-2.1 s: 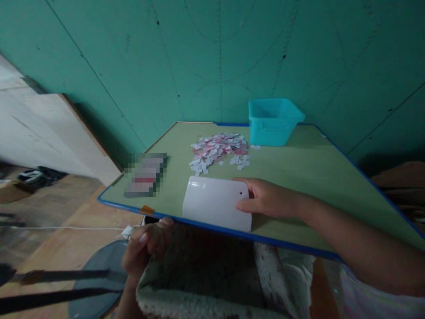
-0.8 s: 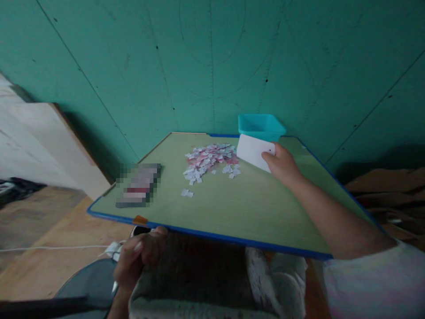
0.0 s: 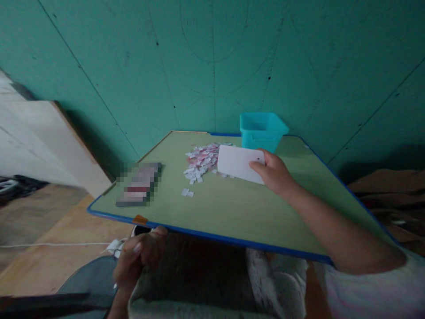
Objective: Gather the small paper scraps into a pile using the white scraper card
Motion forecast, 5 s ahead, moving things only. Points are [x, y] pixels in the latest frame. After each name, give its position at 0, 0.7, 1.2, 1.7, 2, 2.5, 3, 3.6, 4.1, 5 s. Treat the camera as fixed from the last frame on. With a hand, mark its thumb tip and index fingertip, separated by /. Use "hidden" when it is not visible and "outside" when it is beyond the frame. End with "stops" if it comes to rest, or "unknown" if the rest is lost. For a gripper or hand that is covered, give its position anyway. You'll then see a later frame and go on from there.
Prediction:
white scraper card: [241, 164] [235, 170] [236, 169] [237, 166] [235, 172] [228, 178] [234, 166] [232, 174] [231, 172] [222, 190]
small pink paper scrap: hidden hidden [215, 185] [215, 185] [215, 185] [213, 195] [210, 214] stops
right hand: [252, 163]/[247, 159] [246, 169]/[240, 164] [247, 168]/[241, 162] [249, 165]/[244, 159] [244, 169]/[240, 163] [239, 177]/[233, 171] [244, 163]/[240, 159] [240, 168]/[237, 164] [240, 169]/[238, 163] [234, 185]/[231, 182]

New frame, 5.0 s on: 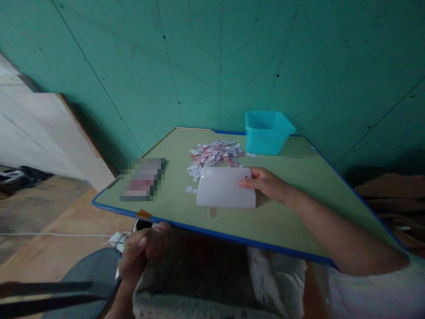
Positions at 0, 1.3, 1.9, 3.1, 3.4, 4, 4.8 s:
white scraper card: [226, 188] [218, 201] [216, 203] [214, 214] [230, 174] [257, 153] [256, 159]
small pink paper scrap: [213, 213] [211, 222] [210, 222] hidden hidden hidden hidden
right hand: [239, 184]/[235, 181] [231, 189]/[233, 196] [230, 191]/[225, 186] [227, 200]/[222, 199] [246, 165]/[242, 165] [269, 147]/[268, 145] [269, 149]/[266, 148]

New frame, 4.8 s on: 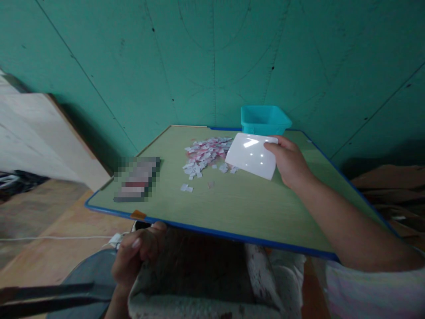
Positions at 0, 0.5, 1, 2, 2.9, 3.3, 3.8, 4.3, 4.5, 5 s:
white scraper card: [252, 155] [239, 170] [242, 171] [235, 180] [231, 186] [231, 183] [229, 189] [226, 186] [225, 189] [222, 192]
small pink paper scrap: [212, 184] [212, 184] [212, 184] [204, 204] [202, 214] [201, 209] [199, 215] stops
right hand: [264, 144]/[261, 144] [249, 157]/[246, 155] [250, 158]/[247, 156] [244, 164]/[240, 161] [240, 170]/[235, 165] [240, 169]/[236, 165] [237, 174]/[232, 169] [238, 171]/[233, 168] [234, 174]/[230, 172] [233, 176]/[228, 174]

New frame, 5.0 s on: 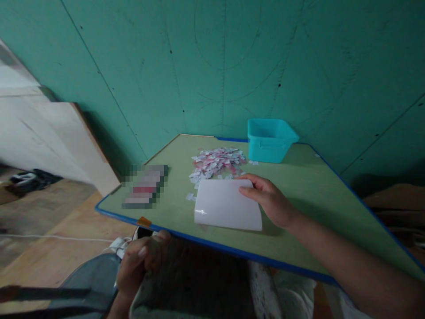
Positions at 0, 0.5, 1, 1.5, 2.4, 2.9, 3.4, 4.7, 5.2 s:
white scraper card: [228, 204] [227, 208] [232, 202] [232, 203] [235, 196] [234, 197] [234, 199] [240, 196] [241, 202]
small pink paper scrap: [203, 226] [203, 226] [203, 226] [199, 229] [204, 213] [207, 215] stops
right hand: [239, 189]/[234, 186] [238, 192]/[232, 191] [241, 186]/[237, 184] [240, 188]/[236, 186] [245, 182]/[240, 179] [244, 183]/[239, 182] [244, 184]/[238, 181] [250, 180]/[245, 178] [249, 183]/[244, 181]

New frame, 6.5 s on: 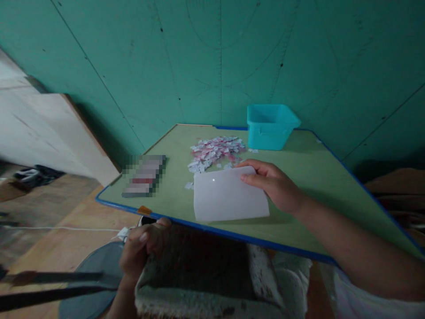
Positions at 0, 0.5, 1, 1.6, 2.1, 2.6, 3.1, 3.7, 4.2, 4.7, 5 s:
white scraper card: [230, 195] [236, 185] [235, 182] [233, 177] [237, 177] [230, 186] [224, 192] [219, 201] stops
small pink paper scrap: [206, 202] [206, 202] [206, 202] [206, 202] [206, 202] [204, 215] [203, 212] [200, 216] stops
right hand: [240, 178]/[232, 174] [245, 169]/[240, 167] [245, 168]/[242, 165] [247, 166]/[242, 163] [251, 171]/[246, 164] [247, 181]/[241, 174] [240, 186]/[236, 180] [235, 192]/[232, 188] stops

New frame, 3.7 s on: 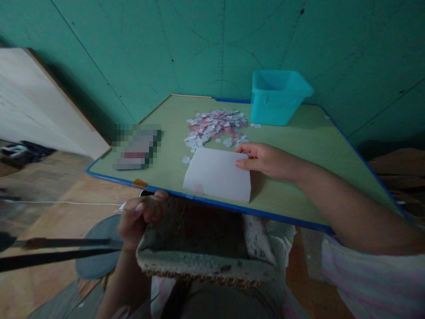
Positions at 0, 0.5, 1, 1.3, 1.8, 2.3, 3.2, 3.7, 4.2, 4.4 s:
white scraper card: [218, 175] [216, 177] [216, 178] [216, 177] [215, 186] [253, 126] [267, 123] [259, 128] [257, 137] [258, 129]
right hand: [235, 166]/[232, 162] [234, 168]/[230, 165] [234, 168]/[229, 164] [234, 168]/[230, 163] [232, 175]/[225, 173] [281, 105]/[274, 111] [284, 113]/[280, 116] [277, 118]/[273, 118] [272, 122]/[267, 121] [275, 118]/[271, 117]

